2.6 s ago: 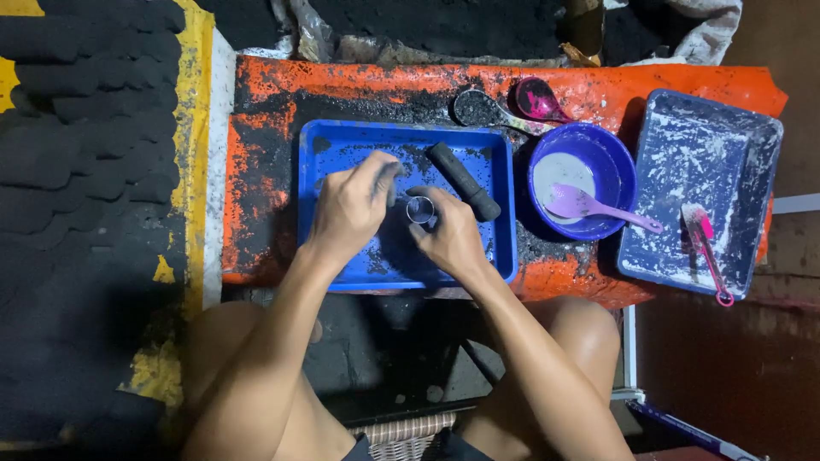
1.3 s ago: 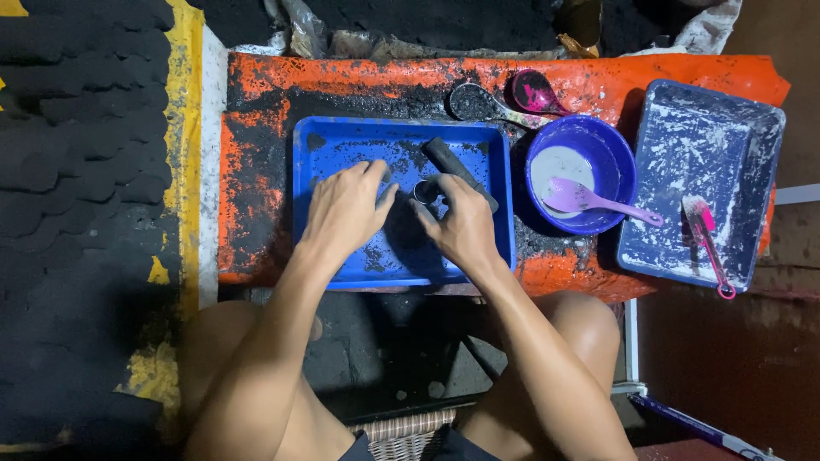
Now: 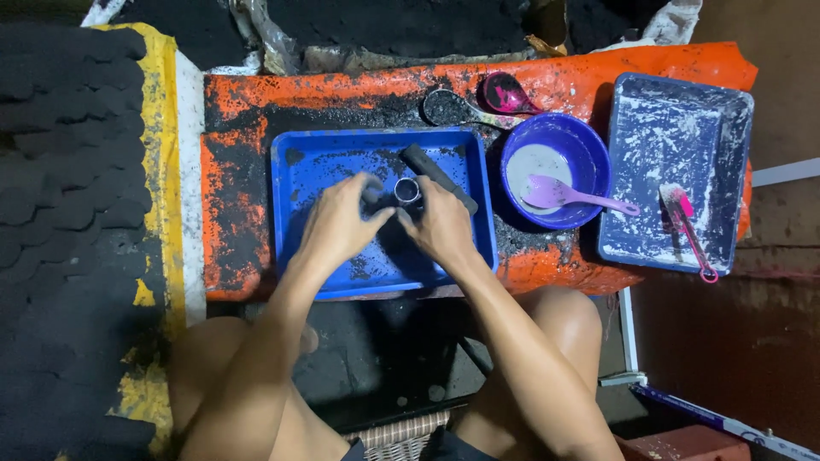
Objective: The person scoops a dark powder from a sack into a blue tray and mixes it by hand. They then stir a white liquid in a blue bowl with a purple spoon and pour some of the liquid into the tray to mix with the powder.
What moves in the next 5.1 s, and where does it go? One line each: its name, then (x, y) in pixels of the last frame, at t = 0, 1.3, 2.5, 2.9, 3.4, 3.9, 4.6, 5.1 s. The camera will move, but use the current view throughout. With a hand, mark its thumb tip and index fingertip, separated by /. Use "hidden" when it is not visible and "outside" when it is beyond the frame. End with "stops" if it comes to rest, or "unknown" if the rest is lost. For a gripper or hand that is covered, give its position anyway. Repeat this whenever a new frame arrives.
shiny metal tube: (409, 195) (425, 196) (438, 214) (435, 191) (399, 191) (245, 184) (249, 213) (251, 205)
dark gray plunger rod: (437, 178) (391, 199) (413, 186) (394, 182) (374, 189) (213, 167) (228, 189) (222, 209)
left hand: (388, 213)/(380, 190) (403, 195)/(386, 201) (367, 153)/(372, 166) (404, 176)/(379, 169) (410, 195)/(383, 195) (263, 180)/(203, 173) (246, 196)/(215, 200) (318, 213)/(313, 211)
right hand: (400, 217)/(415, 188) (386, 207)/(409, 190) (412, 220)/(423, 214) (414, 189)/(429, 188) (404, 210)/(407, 184) (374, 223)/(379, 211) (385, 251)/(389, 219) (441, 223)/(434, 216)

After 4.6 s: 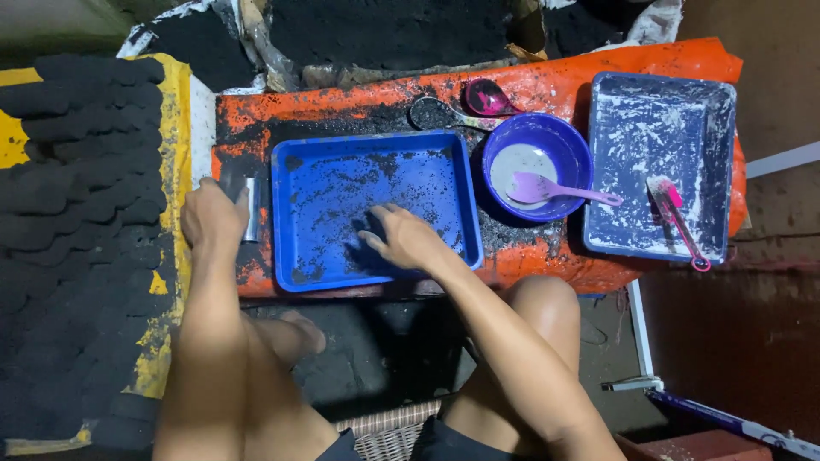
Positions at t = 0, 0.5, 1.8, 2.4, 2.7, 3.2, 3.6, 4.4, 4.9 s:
dark gray plunger rod: (232, 190) (226, 208) stops
bright pink ladle scoop: (487, 99) (487, 99) (481, 94) (486, 101) (489, 104) (470, 33) (378, 53) (318, 57) (372, 48)
left hand: (246, 194)/(219, 198) (304, 204)/(301, 203) (382, 201)/(379, 192) (374, 200)/(370, 190) (377, 202)/(370, 192) (388, 201)/(381, 194) (380, 194)/(386, 196) (378, 194)/(388, 203) (358, 184)/(367, 185)
right hand: (364, 237)/(370, 210) (422, 214)/(416, 208) (495, 101)/(497, 94) (505, 86)/(506, 89) (498, 105)/(512, 105) (485, 24)/(488, 17) (383, 38)/(406, 38) (310, 39)/(318, 51) (371, 32)/(388, 53)

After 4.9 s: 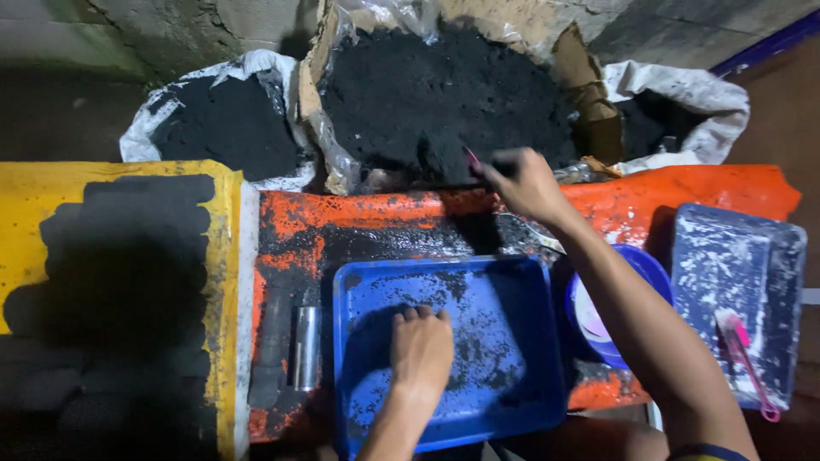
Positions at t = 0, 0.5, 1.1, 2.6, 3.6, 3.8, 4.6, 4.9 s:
bright pink ladle scoop: (452, 159) (480, 311) (566, 144) (468, 147) (464, 150) (481, 245) (562, 123) (570, 144)
left hand: (436, 325)/(439, 317) (415, 334)/(410, 323) (414, 326)/(416, 311) (426, 320)/(428, 316) (399, 310)/(407, 307) (399, 307)/(401, 302) (444, 326)/(429, 293) (454, 325)/(431, 297)
right hand: (475, 165)/(490, 188) (521, 337)/(512, 312) (603, 150)/(610, 143) (487, 154)/(503, 146) (489, 153)/(485, 155) (523, 257)/(520, 255) (583, 127)/(596, 132) (589, 138)/(594, 132)

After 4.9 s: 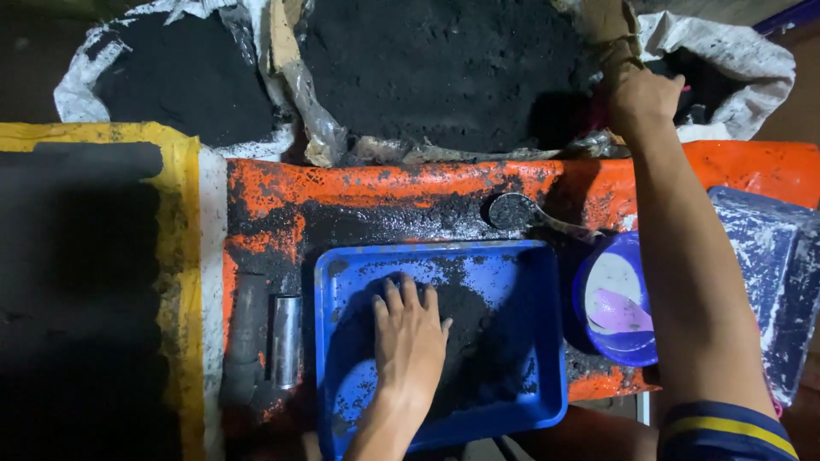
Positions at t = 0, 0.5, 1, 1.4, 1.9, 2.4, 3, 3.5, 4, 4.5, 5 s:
bright pink ladle scoop: (592, 113) (546, 128) (455, 125) (393, 120) (464, 154) (537, 326) (564, 304) (554, 240) (514, 225) (501, 238) (476, 356)
left hand: (451, 319)/(426, 286) (454, 319)/(425, 288) (455, 318)/(426, 289) (451, 316)/(423, 286) (417, 286)/(395, 272) (478, 359)/(452, 313) (476, 367)/(484, 338) (453, 358)/(465, 336) (471, 355)/(464, 350) (497, 356)/(449, 310) (480, 355)/(450, 326)
right hand: (615, 106)/(621, 100) (561, 125)/(582, 122) (479, 120)/(499, 126) (426, 118)/(433, 113) (506, 168)/(507, 159) (574, 357)/(571, 340) (594, 342)/(588, 326) (590, 266)/(585, 249) (560, 239)/(558, 227) (541, 262)/(542, 240) (519, 382)/(517, 363)

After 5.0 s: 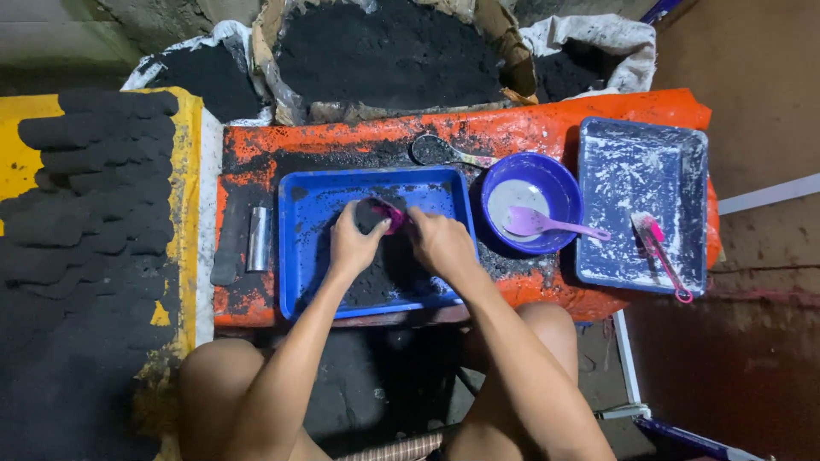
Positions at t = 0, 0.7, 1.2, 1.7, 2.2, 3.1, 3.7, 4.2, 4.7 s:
bright pink ladle scoop: (382, 216) (395, 245) (403, 237) (431, 150) stops
left hand: (388, 221)/(368, 206) (398, 236)/(391, 219) (380, 226)/(389, 219) (399, 261)/(385, 216) (375, 241)/(375, 220) (352, 251)/(337, 233) (366, 244)/(343, 209) (354, 241)/(364, 225) (341, 203)/(355, 233)
right hand: (413, 231)/(413, 221) (418, 258)/(417, 250) (438, 248)/(431, 242) (462, 162)/(460, 148) (407, 200)/(404, 183) (411, 249)/(405, 239) (377, 249)/(373, 225) (389, 232)/(392, 224) (393, 220)/(389, 214)

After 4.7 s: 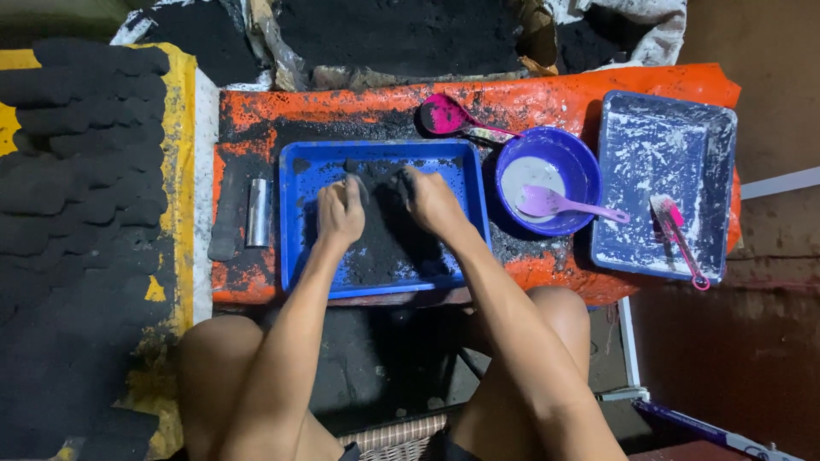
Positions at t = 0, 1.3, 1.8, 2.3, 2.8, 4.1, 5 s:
left hand: (348, 174)/(362, 207) (350, 229)/(343, 208) (362, 205)/(348, 207) (365, 162)/(337, 164) (360, 163)/(343, 162) (370, 217)/(349, 192) (374, 209)/(358, 181)
right hand: (402, 194)/(398, 188) (368, 223)/(354, 200) (388, 195)/(395, 196) (398, 208)/(399, 180) (393, 218)/(395, 194) (396, 202)/(401, 195) (413, 180)/(414, 170)

